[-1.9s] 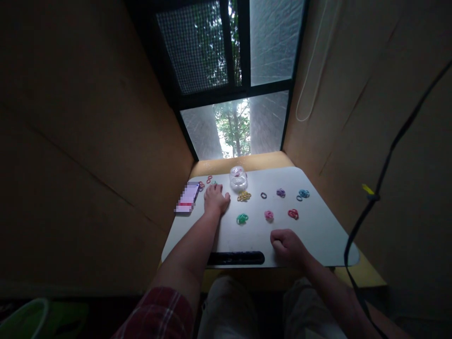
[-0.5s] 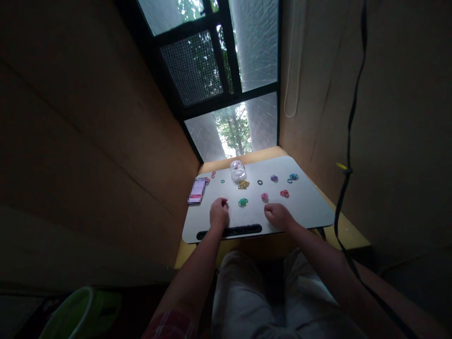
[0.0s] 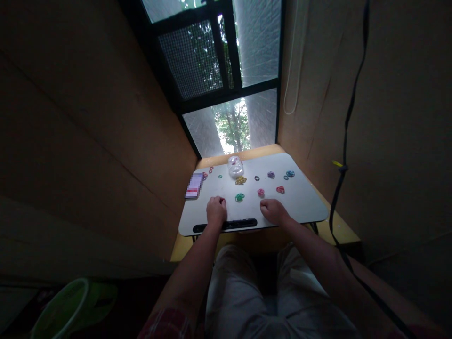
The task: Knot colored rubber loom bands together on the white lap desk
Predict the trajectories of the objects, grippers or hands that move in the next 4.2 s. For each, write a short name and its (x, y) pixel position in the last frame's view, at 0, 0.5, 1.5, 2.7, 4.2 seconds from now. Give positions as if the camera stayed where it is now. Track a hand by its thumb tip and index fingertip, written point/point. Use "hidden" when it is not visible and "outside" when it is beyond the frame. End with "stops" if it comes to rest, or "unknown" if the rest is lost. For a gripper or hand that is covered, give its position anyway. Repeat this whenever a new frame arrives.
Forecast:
green loom band piece: hidden (238, 203) (257, 208) stops
left hand: (224, 201)/(224, 201) (237, 204)/(238, 204) (253, 211)/(255, 209) stops

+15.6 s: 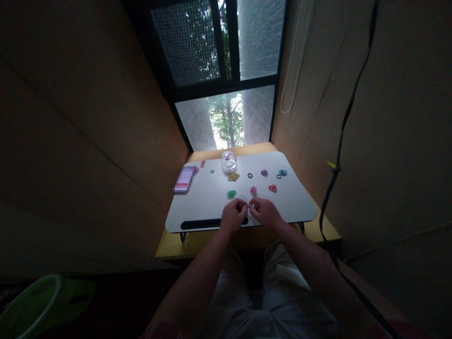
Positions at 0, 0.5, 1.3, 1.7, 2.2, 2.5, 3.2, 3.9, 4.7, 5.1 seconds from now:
green loom band piece: (249, 205) (248, 206) (248, 205) (247, 204) (248, 205) (248, 205) (249, 205) (249, 203) (225, 195) (226, 196)
left hand: (247, 207)/(247, 207) (246, 207)/(246, 208) (246, 206)/(247, 206) (244, 205)/(244, 206) (245, 206)/(245, 207) (246, 206)/(246, 207) (246, 206)/(245, 208) (246, 205)/(245, 208) (223, 189)/(221, 190) (225, 192)/(222, 192)

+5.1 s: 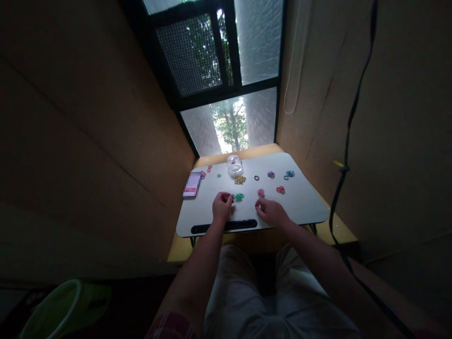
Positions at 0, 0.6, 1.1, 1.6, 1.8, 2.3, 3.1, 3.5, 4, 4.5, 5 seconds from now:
green loom band piece: (234, 199) (249, 204) (250, 203) (250, 206) stops
left hand: (232, 195)/(230, 195) (248, 204)/(246, 206) (246, 205)/(249, 201) (249, 206)/(248, 206) (248, 205)/(247, 205) (247, 204)/(246, 205) (250, 208)/(247, 209) stops
right hand: (258, 208)/(257, 208) (252, 210)/(248, 202) (252, 204)/(253, 207) (253, 207)/(254, 209) stops

